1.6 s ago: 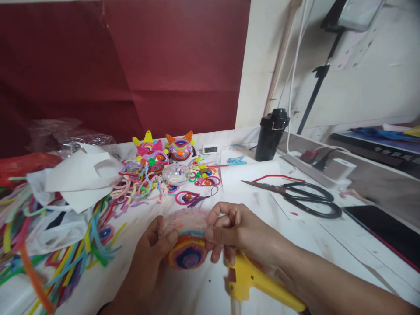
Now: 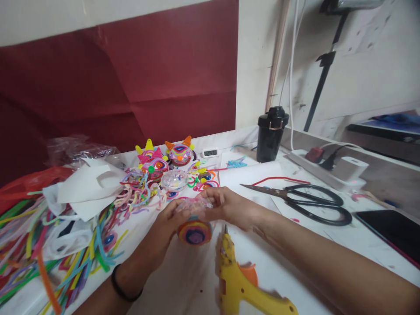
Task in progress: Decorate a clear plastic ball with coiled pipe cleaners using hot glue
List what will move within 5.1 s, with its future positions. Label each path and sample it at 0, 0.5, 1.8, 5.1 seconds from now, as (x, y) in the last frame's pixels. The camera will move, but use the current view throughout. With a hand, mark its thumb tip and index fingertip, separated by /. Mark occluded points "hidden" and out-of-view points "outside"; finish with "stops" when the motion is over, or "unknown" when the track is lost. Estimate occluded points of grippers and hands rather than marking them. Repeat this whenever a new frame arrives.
clear plastic ball with coiled pipe cleaners: (194, 221) (192, 221) (185, 226) (188, 225)
left hand: (194, 209)/(193, 206) (196, 217)/(191, 211) (188, 227)/(187, 216) (188, 227)/(180, 221)
right hand: (193, 221)/(196, 208) (190, 226)/(193, 204) (199, 221)/(197, 225) unknown

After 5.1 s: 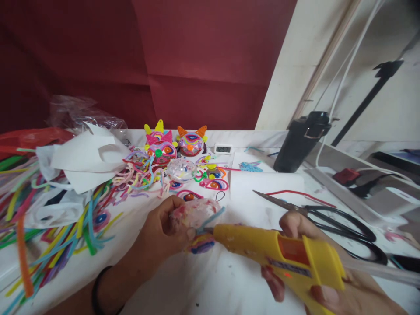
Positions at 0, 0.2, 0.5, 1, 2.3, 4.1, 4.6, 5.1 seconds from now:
clear plastic ball with coiled pipe cleaners: (196, 225) (196, 224) (196, 224) (196, 223) (194, 222) (192, 217) stops
yellow hot glue gun: hidden (284, 255) (285, 255) (286, 254) (288, 252) (288, 247) (287, 249) (286, 250)
left hand: (197, 229)/(187, 218) (196, 228)/(186, 215) (196, 228)/(185, 215) (194, 227)/(183, 215) (193, 224)/(182, 215) (188, 219)/(177, 209) (189, 216)/(178, 208) (188, 215)/(178, 207)

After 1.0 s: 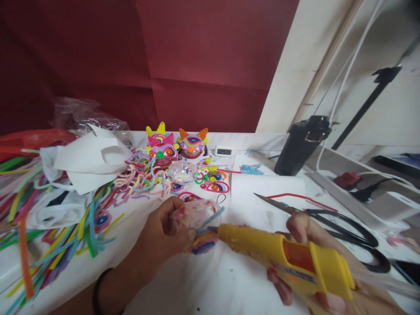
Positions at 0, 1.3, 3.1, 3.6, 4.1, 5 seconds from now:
clear plastic ball with coiled pipe cleaners: (198, 226) (196, 224) (194, 219) stops
yellow hot glue gun: (289, 257) (291, 256) (290, 251) (289, 252) (288, 254) (233, 287)
left hand: (196, 229)/(185, 218) (195, 226)/(183, 217) (191, 221)/(179, 212) (191, 218)/(180, 210) (191, 217)/(180, 209) (193, 221)/(181, 214)
right hand: (333, 307)/(302, 243) (326, 265)/(305, 240) (333, 291)/(307, 242) unknown

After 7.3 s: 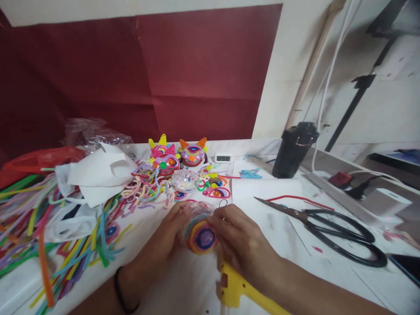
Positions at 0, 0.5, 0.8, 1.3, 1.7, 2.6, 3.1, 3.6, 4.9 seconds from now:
clear plastic ball with coiled pipe cleaners: (199, 227) (195, 234) (196, 234) (195, 236) (196, 237) (199, 235) (204, 230) (199, 237) (202, 233)
left hand: (194, 207)/(197, 208) (203, 220)/(197, 220) (202, 224)/(193, 222) (196, 226)/(181, 227) (199, 231)/(187, 228) (203, 230)/(190, 227) (201, 217)/(196, 223) (207, 227)/(197, 225) (199, 242)/(202, 208)
right hand: (213, 229)/(204, 227) (210, 240)/(200, 241) (211, 235)/(206, 231) (213, 242)/(200, 237) (214, 234)/(207, 236) (217, 233)/(211, 240) (223, 229)/(212, 231) (215, 238)/(208, 241) (216, 246)/(206, 243)

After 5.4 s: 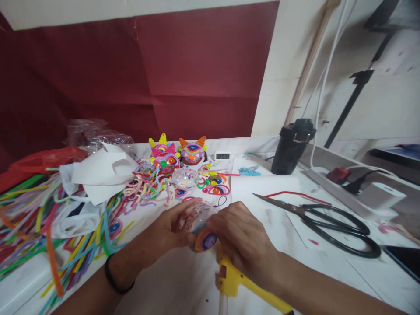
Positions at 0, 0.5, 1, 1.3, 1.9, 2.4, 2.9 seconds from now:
yellow hot glue gun: (232, 277) (232, 277) (232, 277) (232, 277) (232, 277) (233, 269) (264, 221)
left hand: (201, 235)/(203, 201) (200, 226)/(202, 199) (201, 224)/(203, 202) (202, 225)/(199, 201) (200, 221)/(193, 204) stops
right hand: (217, 231)/(207, 233) (220, 227)/(211, 234) (222, 221)/(214, 231) (214, 226)/(207, 235) (219, 238)/(216, 247) (259, 290)/(227, 269) (284, 234)/(266, 211)

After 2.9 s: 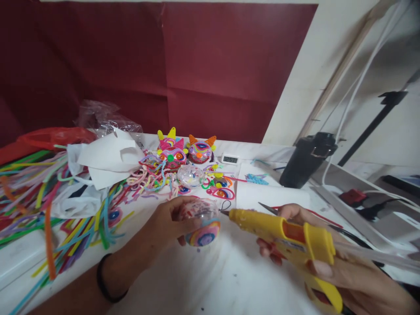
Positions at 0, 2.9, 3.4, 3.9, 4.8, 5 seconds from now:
yellow hot glue gun: (285, 236) hidden (268, 246) (269, 244) (261, 275) (246, 272)
left hand: (205, 219)/(201, 204) (207, 223)/(200, 205) (204, 225)/(198, 205) (203, 225)/(198, 206) (199, 221)/(192, 201) unknown

